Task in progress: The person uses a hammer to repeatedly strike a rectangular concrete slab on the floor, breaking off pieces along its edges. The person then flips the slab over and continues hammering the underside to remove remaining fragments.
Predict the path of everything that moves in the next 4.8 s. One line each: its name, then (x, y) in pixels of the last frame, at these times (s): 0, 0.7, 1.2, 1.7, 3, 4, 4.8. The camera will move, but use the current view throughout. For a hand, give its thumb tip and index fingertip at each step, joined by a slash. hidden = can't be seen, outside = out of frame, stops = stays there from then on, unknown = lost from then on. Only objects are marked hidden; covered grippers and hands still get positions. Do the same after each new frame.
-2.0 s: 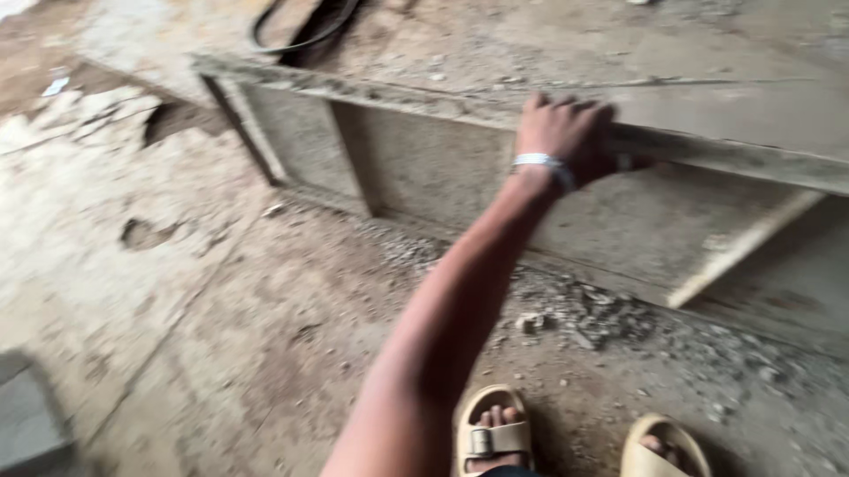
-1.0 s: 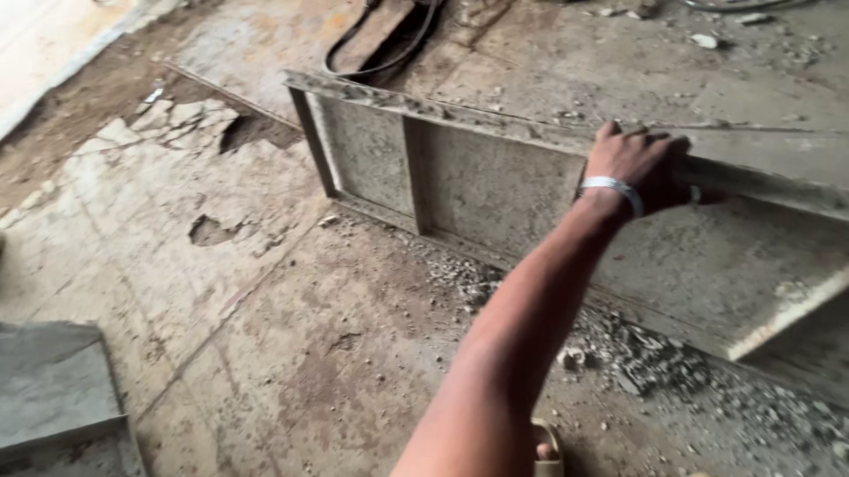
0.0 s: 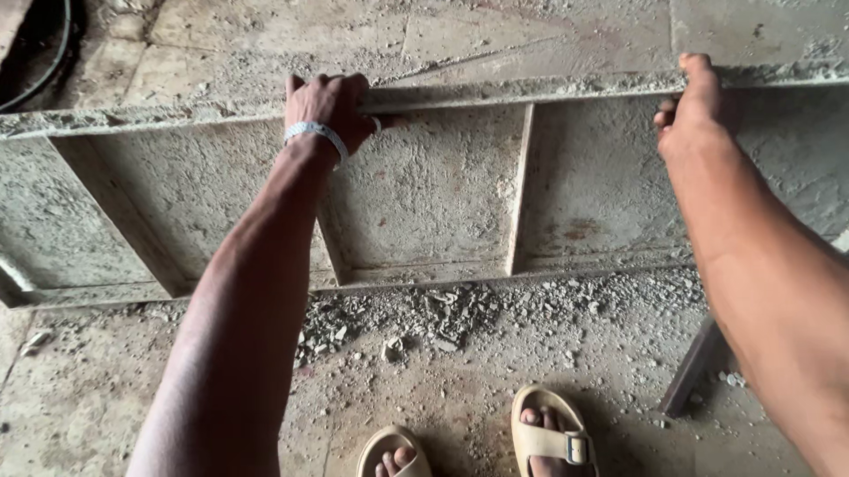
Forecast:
ribbed metal formwork panel: (424, 192) (429, 170) (438, 178) (439, 175) (424, 163) (449, 180) (394, 196)
metal hammer: (700, 355) (700, 355) (700, 355) (700, 355) (700, 355) (700, 355) (685, 375)
left hand: (383, 121)/(364, 105) (397, 92)/(371, 87) (420, 101)/(404, 103) (407, 259)/(397, 239) (344, 256)/(319, 249) (417, 285)/(416, 267) (253, 343)/(240, 333)
right hand: (689, 55)/(684, 81) (652, 57)/(645, 65) outside/(705, 14) (559, 203)/(575, 196) (548, 237)/(567, 221) (633, 208)/(644, 199) (685, 317)/(720, 325)

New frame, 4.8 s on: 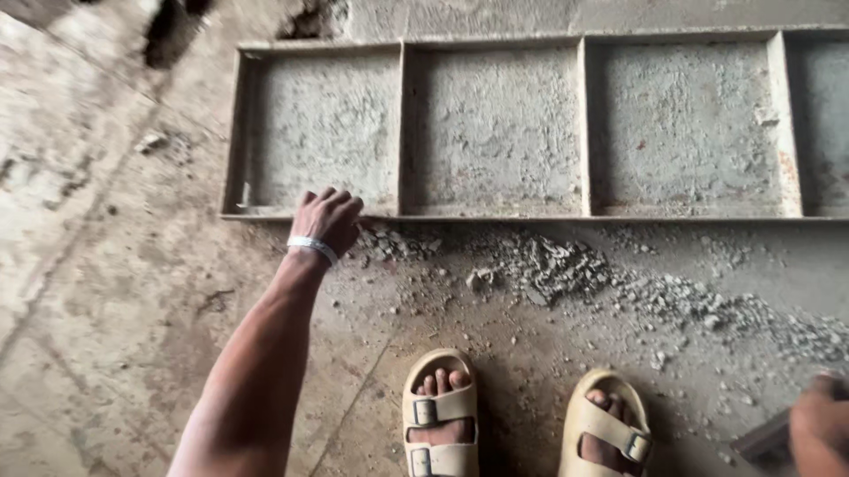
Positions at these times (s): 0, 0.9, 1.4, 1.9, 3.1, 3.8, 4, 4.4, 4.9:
ribbed metal formwork panel: (557, 126) (507, 126) (506, 124) (505, 125) (473, 123) (460, 117) (450, 119) (426, 152) (427, 117)
metal hammer: (783, 431) (536, 268) (463, 290) (401, 234) (379, 268) (286, 227) (288, 220) (196, 112) (224, 188)
left hand: (366, 223)/(358, 209) (346, 208)/(344, 211) (348, 205)/(347, 209) (355, 225)/(344, 183) (352, 231)/(347, 183) (254, 246)/(222, 202) (228, 244)/(211, 205) (244, 243)/(216, 198) (236, 247)/(222, 211)
right hand: (810, 376)/(847, 400) (620, 280)/(607, 254) (532, 290)/(545, 291) (495, 241)/(502, 248) (498, 263)/(517, 257) (447, 241)/(458, 229) (450, 235)/(465, 235) (350, 139)/(376, 137) (306, 196)/(335, 192)

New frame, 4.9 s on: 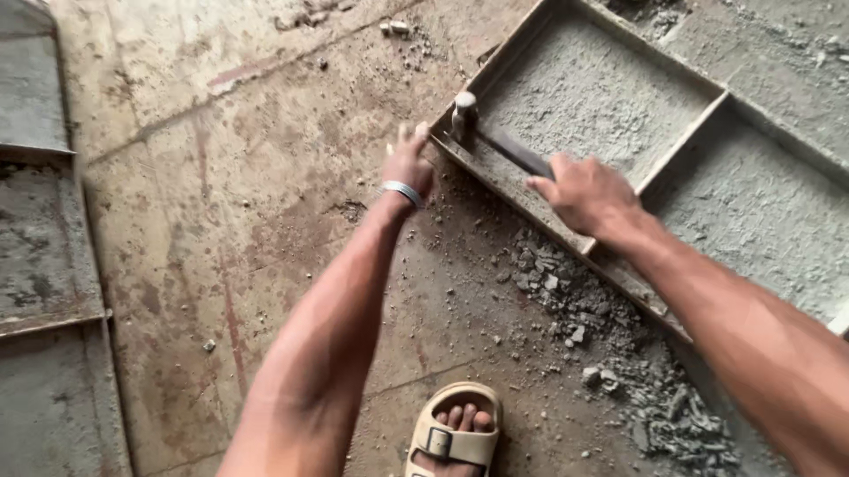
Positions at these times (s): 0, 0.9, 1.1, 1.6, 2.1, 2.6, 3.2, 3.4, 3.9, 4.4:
ribbed metal formwork panel: (683, 172) (695, 198) (692, 187) (698, 194) (716, 194) (693, 181) (697, 181) (698, 176) (692, 178) (714, 173)
metal hammer: (513, 150) (567, 75) (517, 134) (581, 85) (549, 96) (529, 124) (529, 126) (553, 77) (534, 100) outside
left hand: (412, 163)/(422, 122) (433, 164)/(399, 109) (428, 165)/(399, 114) (425, 157)/(404, 106) (427, 159)/(435, 113) (424, 178)/(428, 116) (420, 172)/(425, 117) (437, 174)/(444, 117) (471, 220)/(480, 148) (454, 215)/(485, 150)
right hand: (530, 179)/(554, 191) (568, 135)/(581, 142) (540, 167)/(560, 172) (571, 144)/(580, 155) (577, 150)/(593, 158) (551, 165)/(576, 177) (546, 166)/(577, 177) (571, 120)/(587, 134) (549, 124)/(572, 137) (590, 29)/(598, 38)

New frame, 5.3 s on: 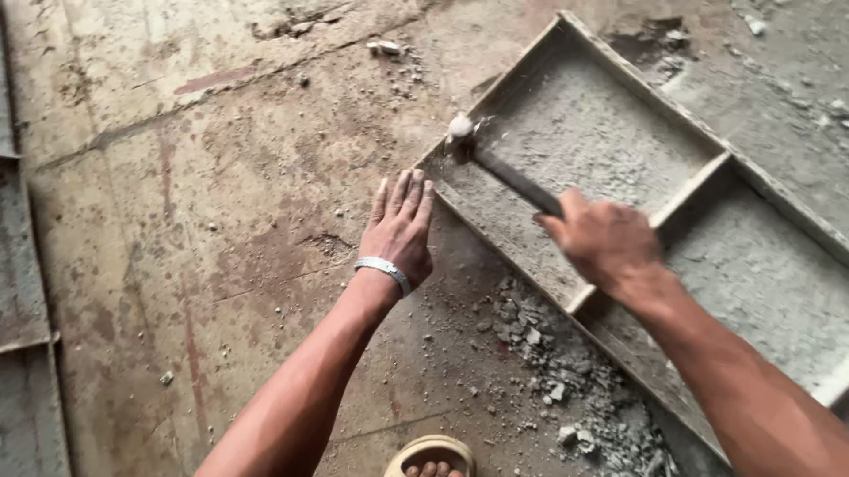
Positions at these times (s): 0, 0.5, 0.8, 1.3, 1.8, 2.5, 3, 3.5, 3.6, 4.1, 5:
ribbed metal formwork panel: (683, 225) (680, 234) (704, 231) (693, 232) (687, 235) (669, 260) (696, 227) (695, 231) (695, 235) (684, 237) (688, 233)
metal hammer: (511, 175) (519, 172) (556, 106) (540, 121) (517, 141) (540, 76) (516, 151) (537, 116) (532, 126) (522, 101) (511, 172)
right hand: (543, 212)/(574, 217) (551, 215)/(575, 221) (570, 183)/(582, 188) (555, 192)/(573, 194) (545, 194)/(564, 201) (562, 123)/(593, 132) (547, 191)/(573, 201) (557, 143)/(575, 154) (554, 164)/(576, 174) (539, 178)/(548, 189) (535, 214)/(560, 225)

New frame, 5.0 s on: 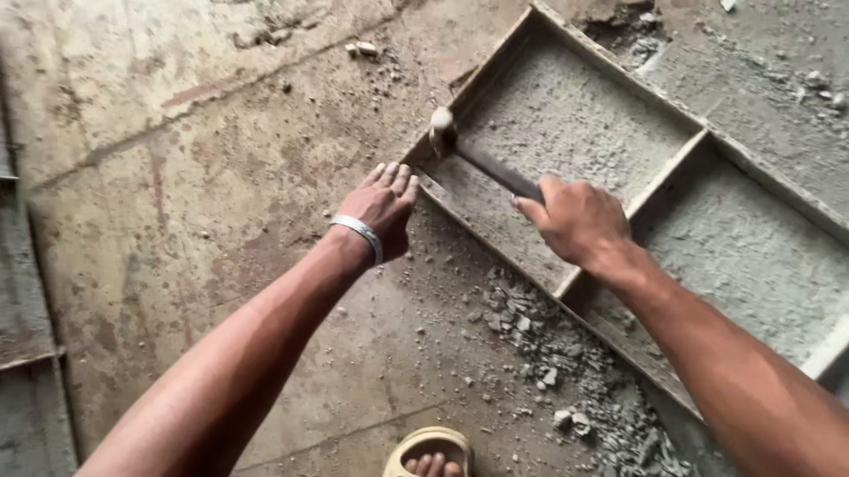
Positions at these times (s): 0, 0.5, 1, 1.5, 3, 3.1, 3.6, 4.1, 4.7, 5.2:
ribbed metal formwork panel: (663, 219) (664, 230) (639, 259) (642, 247) (682, 246) (682, 245) (665, 250) (663, 245) (661, 258) (678, 257)
metal hammer: (491, 164) (530, 108) (592, 24) (607, 51) (703, 45) (742, 7) (622, 41) (620, 20) (639, 23) (602, 141)
left hand: (400, 226)/(409, 176) (400, 224)/(412, 179) (398, 229)/(408, 184) (399, 228)/(408, 182) (573, 239)/(534, 152) (575, 246)/(533, 149) (557, 263)/(527, 165) (558, 265)/(533, 168) (554, 262)/(536, 171) (545, 224)/(529, 182)
right hand: (516, 205)/(541, 216) (527, 161)/(545, 167) (580, 91)/(593, 108) (603, 79)/(605, 99) (718, 66)/(703, 83) (760, 47)/(748, 61) (645, 49)/(648, 75) (653, 42)/(656, 73) (640, 60)/(636, 96) (542, 120)/(510, 134)

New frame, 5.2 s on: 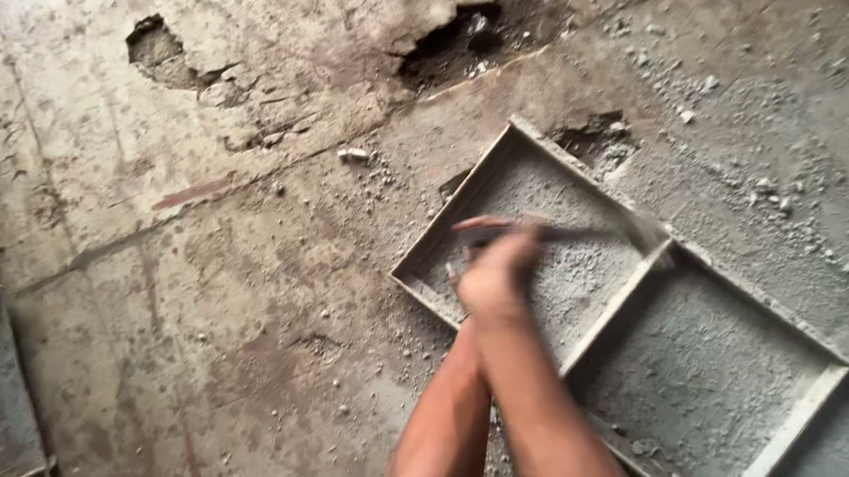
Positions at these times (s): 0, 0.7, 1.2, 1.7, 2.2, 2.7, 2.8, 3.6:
ribbed metal formwork panel: (643, 331) (643, 323) (649, 338) (647, 337) (618, 340) (622, 334) (620, 333) (625, 342)
metal hammer: (570, 235) (504, 216) (504, 226) (489, 215) (602, 115) (567, 103) (589, 53) (555, 121)
left hand: (517, 296)/(500, 254) (499, 263)/(482, 260) (508, 279)/(499, 281) (505, 290)/(498, 277) (518, 343)/(510, 260) (503, 334)/(508, 254) (505, 335)/(509, 255) (508, 339)/(497, 255)
right hand: (513, 211)/(483, 224) (489, 223)/(480, 241) (484, 235)/(474, 253) (478, 228)/(472, 248) (587, 163)/(571, 176) (601, 122)/(612, 146) (620, 83)/(618, 116) (589, 140)/(613, 161)

